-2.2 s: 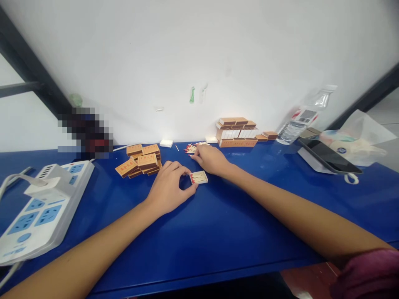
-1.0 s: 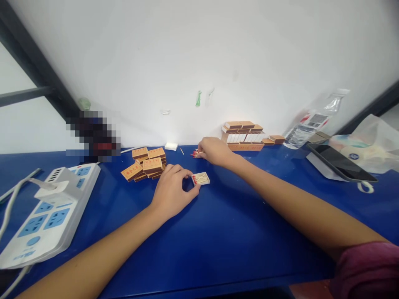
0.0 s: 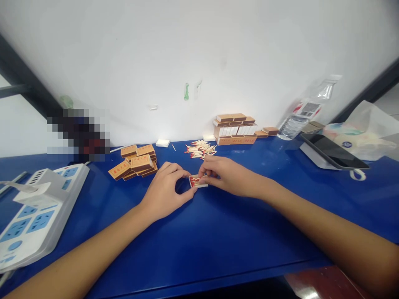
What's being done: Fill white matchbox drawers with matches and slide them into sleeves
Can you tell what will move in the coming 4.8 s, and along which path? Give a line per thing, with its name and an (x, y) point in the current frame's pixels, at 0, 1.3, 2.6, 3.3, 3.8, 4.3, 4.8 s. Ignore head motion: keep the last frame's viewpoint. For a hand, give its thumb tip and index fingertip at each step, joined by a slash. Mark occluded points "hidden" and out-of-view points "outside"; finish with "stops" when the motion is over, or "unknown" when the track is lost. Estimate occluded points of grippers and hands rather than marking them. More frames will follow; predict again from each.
right hand: (201, 180)/(201, 181) (205, 180)/(216, 184) (202, 181)/(204, 182) (204, 177)/(206, 180) (203, 179)/(205, 180) (194, 164)/(200, 167) (178, 149)/(179, 150)

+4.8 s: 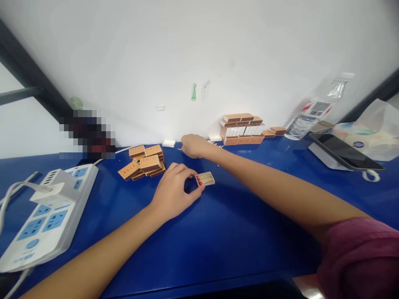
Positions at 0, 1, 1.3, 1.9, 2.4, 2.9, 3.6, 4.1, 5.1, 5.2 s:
red-tipped match: (180, 149) (214, 163) (205, 176) hidden hidden hidden hidden hidden hidden hidden
red-tipped match: hidden hidden hidden hidden hidden (214, 158) (219, 166) (216, 168) (207, 176) (207, 177)
right hand: (184, 150)/(185, 151) (217, 162)/(223, 164) (208, 173)/(213, 176) (215, 163)/(221, 166) (216, 158)/(216, 159) (217, 158)/(219, 161) (226, 164)/(229, 167) (219, 165)/(222, 167) (209, 175)/(212, 177) (209, 175)/(212, 177)

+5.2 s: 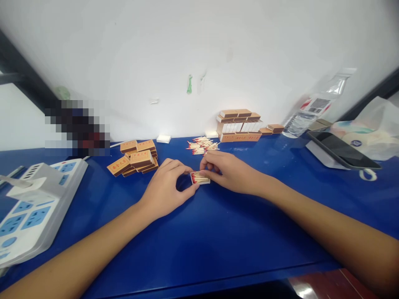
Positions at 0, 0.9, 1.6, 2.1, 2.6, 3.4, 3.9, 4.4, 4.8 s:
right hand: (202, 172)/(205, 174) (205, 166)/(207, 170) (200, 182)/(204, 183) (199, 181)/(203, 184) (205, 162)/(211, 165) (208, 163)/(214, 165) (252, 130)/(258, 134) (265, 134)/(263, 128) (267, 137)/(261, 130)

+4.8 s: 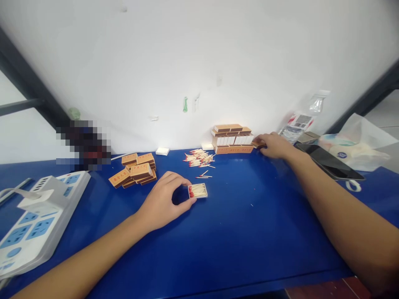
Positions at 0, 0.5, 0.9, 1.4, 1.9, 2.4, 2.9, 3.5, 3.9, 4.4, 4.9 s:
brown matchbox sleeve: (258, 144) (258, 146) (261, 150) (263, 156) stops
few red-tipped matches: (204, 175) (204, 175) (204, 175) (204, 175) (204, 175) (195, 185) (195, 185) hidden hidden hidden hidden
right hand: (260, 150)/(255, 142) (259, 151)/(255, 144) (261, 154)/(264, 153) (211, 174)/(209, 171) (208, 174)/(213, 178) (204, 184)/(205, 188) (199, 185)/(198, 187) (197, 187)/(199, 188) (202, 185)/(208, 189) (199, 186)/(201, 188) (209, 168)/(210, 168)

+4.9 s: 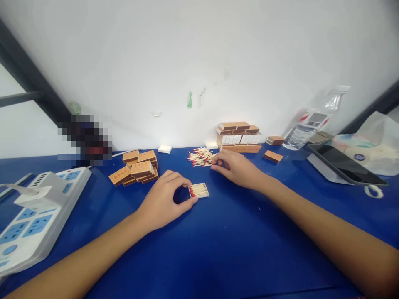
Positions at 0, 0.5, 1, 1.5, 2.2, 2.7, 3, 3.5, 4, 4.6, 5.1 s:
white matchbox drawer with matches: (198, 191) (198, 191) (198, 190) (196, 191) (197, 189) (197, 188) (197, 187) (195, 184) stops
brown matchbox sleeve: (273, 156) (273, 156) (273, 156) (273, 156) (273, 156) (271, 155) (234, 164) (213, 180) (212, 179) (208, 179) (209, 182)
red-tipped match: hidden (208, 167) (207, 169) (196, 188) hidden hidden hidden hidden hidden hidden hidden
left hand: (196, 197)/(193, 190) (196, 197)/(193, 189) (195, 197)/(193, 189) (195, 196)/(191, 188) (195, 196)/(191, 188) (193, 193)/(190, 186) (193, 193)/(190, 186) (192, 191)/(191, 182) (191, 191)/(191, 183) (192, 188)/(192, 173) (193, 189)/(202, 181)
right hand: (213, 167)/(214, 167) (212, 166)/(214, 168) (210, 167)/(214, 171) (198, 187)/(203, 190) (214, 164)/(217, 167) (268, 155)/(278, 154) (237, 171)/(236, 162) (218, 188)/(215, 181) (216, 187)/(212, 179) (210, 189)/(207, 181) (210, 191)/(207, 184)

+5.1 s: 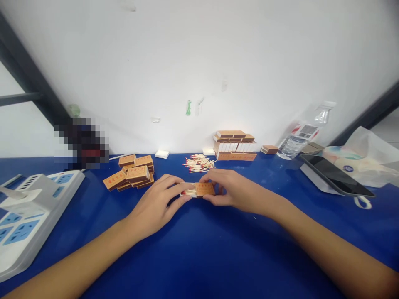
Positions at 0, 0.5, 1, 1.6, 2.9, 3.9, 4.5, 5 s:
white matchbox drawer with matches: (190, 190) (186, 191) (183, 201) hidden hidden hidden hidden hidden
brown matchbox sleeve: (205, 189) (201, 188) (187, 194) (184, 200) (112, 169) (117, 170) hidden hidden
empty white matchbox drawer: (162, 154) (162, 154) (162, 154) (162, 154) (162, 154) (162, 154) (163, 152) (173, 151)
left hand: (189, 196)/(198, 188) (190, 200)/(190, 178) (197, 218)/(190, 176) (190, 211)/(189, 180) (117, 178)/(112, 171) (126, 185)/(130, 165) (160, 159)/(162, 152) (171, 157)/(170, 157)
right hand: (207, 198)/(203, 191) (200, 197)/(196, 187) (191, 206)/(180, 184) (188, 209)/(176, 196) (201, 179)/(201, 175) (201, 182)/(202, 183) (204, 173)/(207, 176) (218, 163)/(215, 160)

